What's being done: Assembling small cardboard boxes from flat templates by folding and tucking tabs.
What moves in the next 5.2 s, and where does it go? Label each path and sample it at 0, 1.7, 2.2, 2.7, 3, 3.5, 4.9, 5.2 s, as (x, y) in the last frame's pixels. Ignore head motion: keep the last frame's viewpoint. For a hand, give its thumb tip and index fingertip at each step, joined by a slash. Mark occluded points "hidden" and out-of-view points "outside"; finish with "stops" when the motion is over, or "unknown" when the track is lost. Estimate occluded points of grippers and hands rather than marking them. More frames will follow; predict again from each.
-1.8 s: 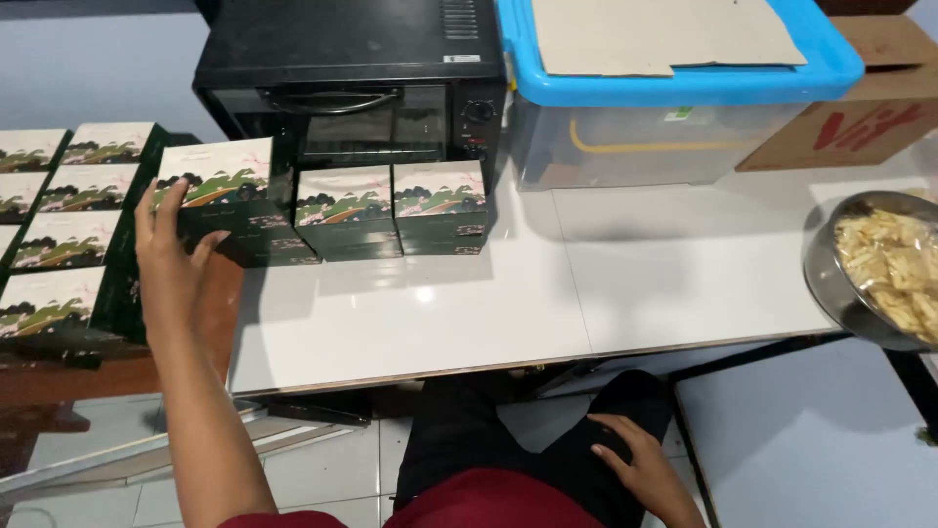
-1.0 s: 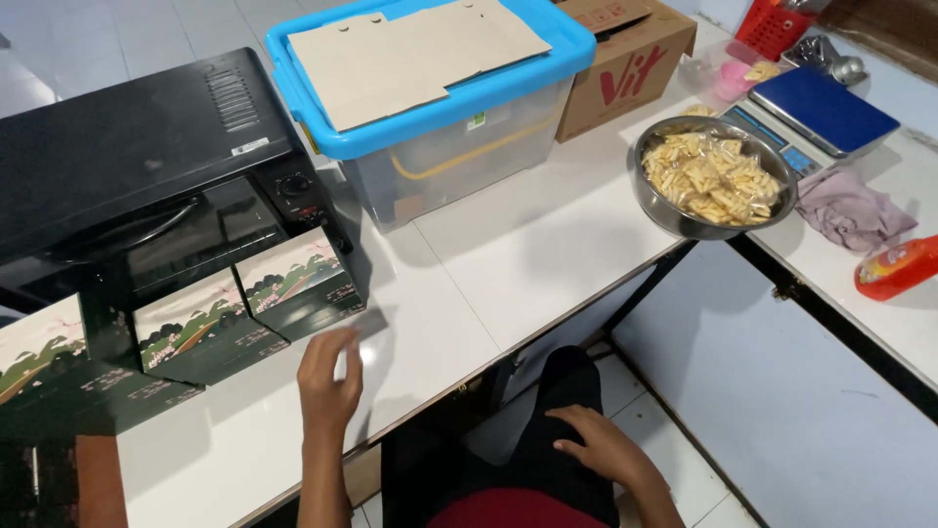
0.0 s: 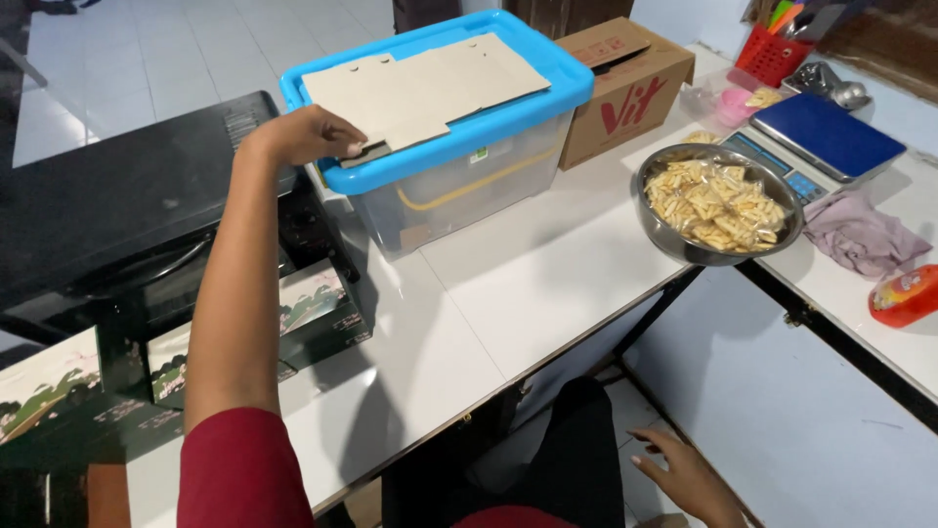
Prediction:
flat cardboard box template with green printed side: (425, 91) hidden (457, 78) (560, 324) (519, 376) (505, 343) (498, 300) (502, 301)
right hand: (631, 455)/(624, 432) (577, 467)/(567, 443) (562, 463)/(553, 436) (596, 370)/(565, 383) (565, 399)/(565, 394) (584, 398)/(599, 377) (500, 361)/(498, 330) (491, 376)/(492, 335)

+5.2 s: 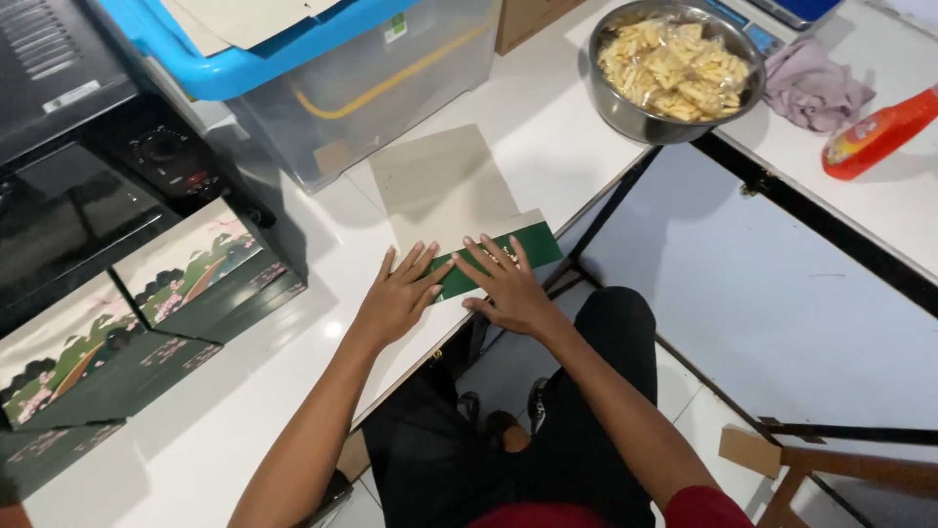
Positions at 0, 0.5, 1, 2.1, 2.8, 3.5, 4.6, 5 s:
flat cardboard box template with green printed side: (457, 217) (437, 225) (434, 236) (437, 238) (433, 238) (456, 260) (485, 242) (476, 237)
left hand: (442, 288)/(456, 263) (451, 294)/(445, 256) (451, 338)/(452, 280) (398, 275)/(385, 244) (404, 275)/(399, 247) (393, 266)/(398, 248) (458, 344)/(451, 328) (451, 333)/(461, 311)
right hand: (458, 306)/(451, 259) (475, 326)/(439, 283) (525, 283)/(483, 258) (489, 239)/(481, 210) (447, 253)/(452, 212) (472, 321)/(429, 276) (534, 217)/(540, 192) (496, 209)/(485, 190)

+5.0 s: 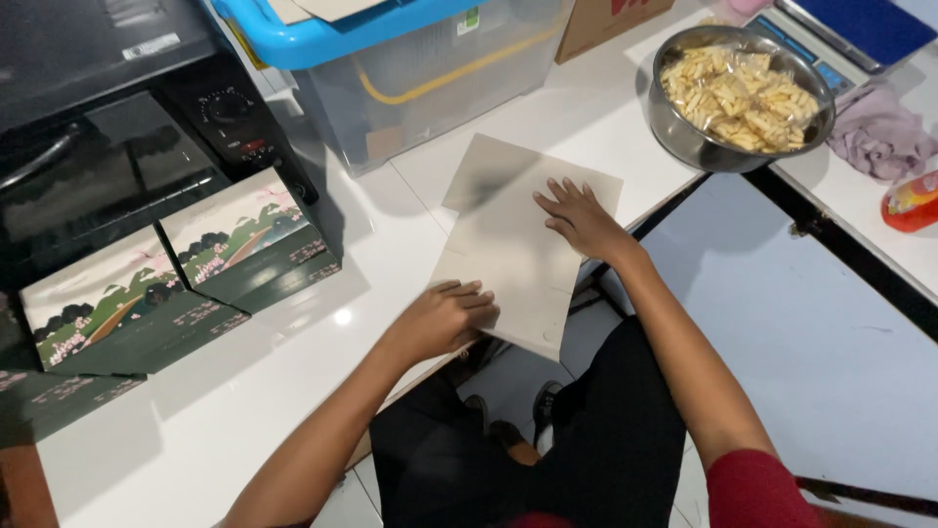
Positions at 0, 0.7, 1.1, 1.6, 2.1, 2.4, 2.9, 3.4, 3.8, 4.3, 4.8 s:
flat cardboard box template with green printed side: (520, 242) (504, 235) (492, 238) (504, 239) (505, 238) (508, 233) (513, 237) (527, 240) (536, 216) stops
left hand: (485, 336)/(496, 316) (496, 315)/(508, 288) (477, 318)/(482, 279) (448, 284)/(455, 282) (477, 290)/(481, 253) (478, 289)/(479, 255) (459, 273)/(466, 249) (479, 263)/(466, 229) (478, 228)/(479, 203) (456, 229)/(471, 203) (461, 224)/(456, 191)
right hand: (543, 216)/(533, 197) (516, 359)/(508, 328) (534, 332)/(531, 329) (565, 269)/(562, 268) (532, 255)/(531, 251) (486, 284)/(482, 253) (490, 290)/(513, 249) (483, 324)/(477, 272) (491, 257)/(497, 222) (484, 264)/(491, 222) (482, 268)/(498, 213)

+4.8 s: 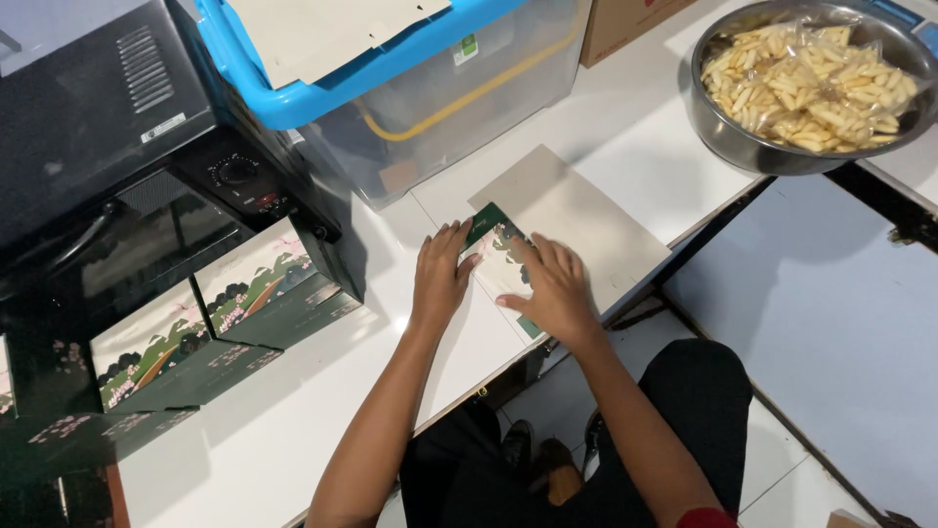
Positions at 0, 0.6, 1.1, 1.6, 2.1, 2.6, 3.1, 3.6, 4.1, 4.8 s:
flat cardboard box template with green printed side: (557, 245) (534, 255) (537, 248) (534, 263) (539, 268) (535, 267) stops
left hand: (477, 256)/(471, 222) (394, 238)/(413, 224) (471, 291)/(476, 296) (494, 406)/(479, 357) (453, 356)/(446, 322) (456, 367)/(472, 344) (483, 354)/(456, 315) (499, 353)/(484, 311) (538, 343)/(529, 300) (535, 338)/(515, 301)
right hand: (500, 301)/(516, 242) (480, 412)/(453, 372) (499, 384)/(482, 296) (514, 385)/(490, 287) (524, 367)/(499, 293) (521, 364)/(498, 303) (504, 317)/(504, 289) (497, 315)/(495, 272) (542, 345)/(522, 289) (552, 334)/(534, 289)

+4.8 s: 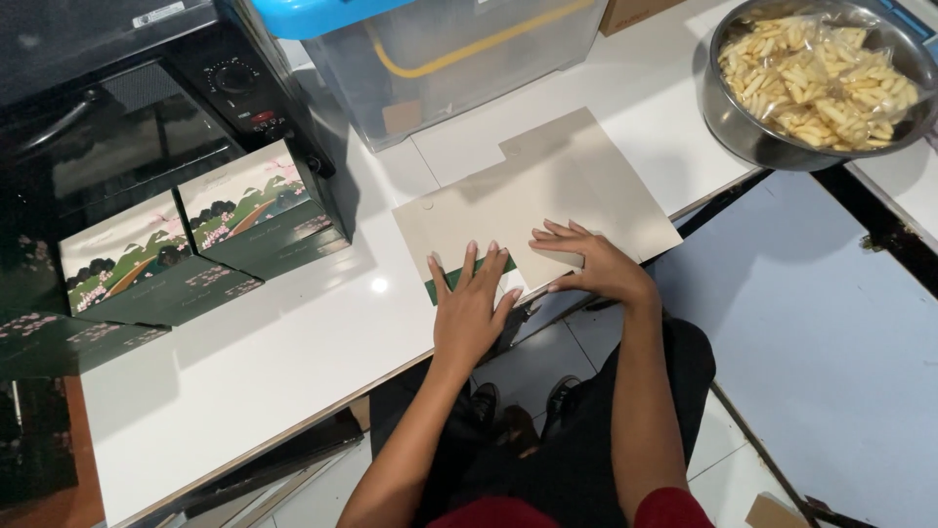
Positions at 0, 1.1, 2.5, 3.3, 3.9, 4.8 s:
left hand: (523, 289)/(507, 252) (536, 291)/(516, 245) (527, 292)/(512, 249) (528, 291)/(512, 249) (524, 294)/(512, 252) (504, 251)/(499, 214)
right hand: (539, 288)/(527, 243) (539, 254)/(544, 207) (542, 236)/(553, 204) (633, 282)/(607, 230) (574, 224)/(598, 192) (521, 245)/(562, 194)

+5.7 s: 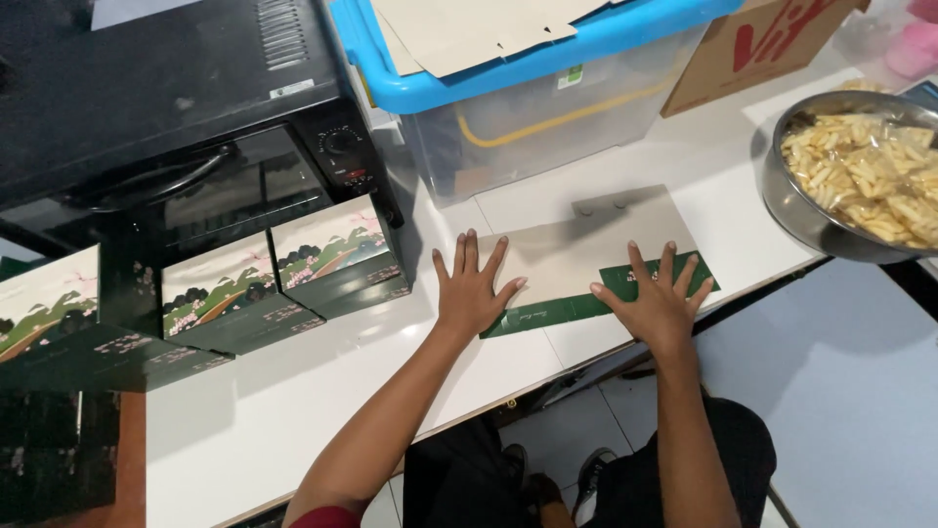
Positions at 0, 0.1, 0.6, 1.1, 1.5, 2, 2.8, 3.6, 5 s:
left hand: (525, 281)/(507, 240) (525, 281)/(505, 239) (505, 267)/(486, 225) (494, 266)/(476, 233) (488, 267)/(479, 242) (487, 268)/(486, 259) (484, 260)/(478, 254) (503, 275)/(500, 239) (540, 271)/(553, 269)
right hand: (591, 286)/(633, 247) (591, 286)/(633, 248) (595, 286)/(633, 249) (600, 285)/(637, 255) (610, 283)/(646, 255) (616, 283)/(646, 255) (578, 301)/(613, 264) (595, 298)/(633, 256) (600, 287)/(636, 252)

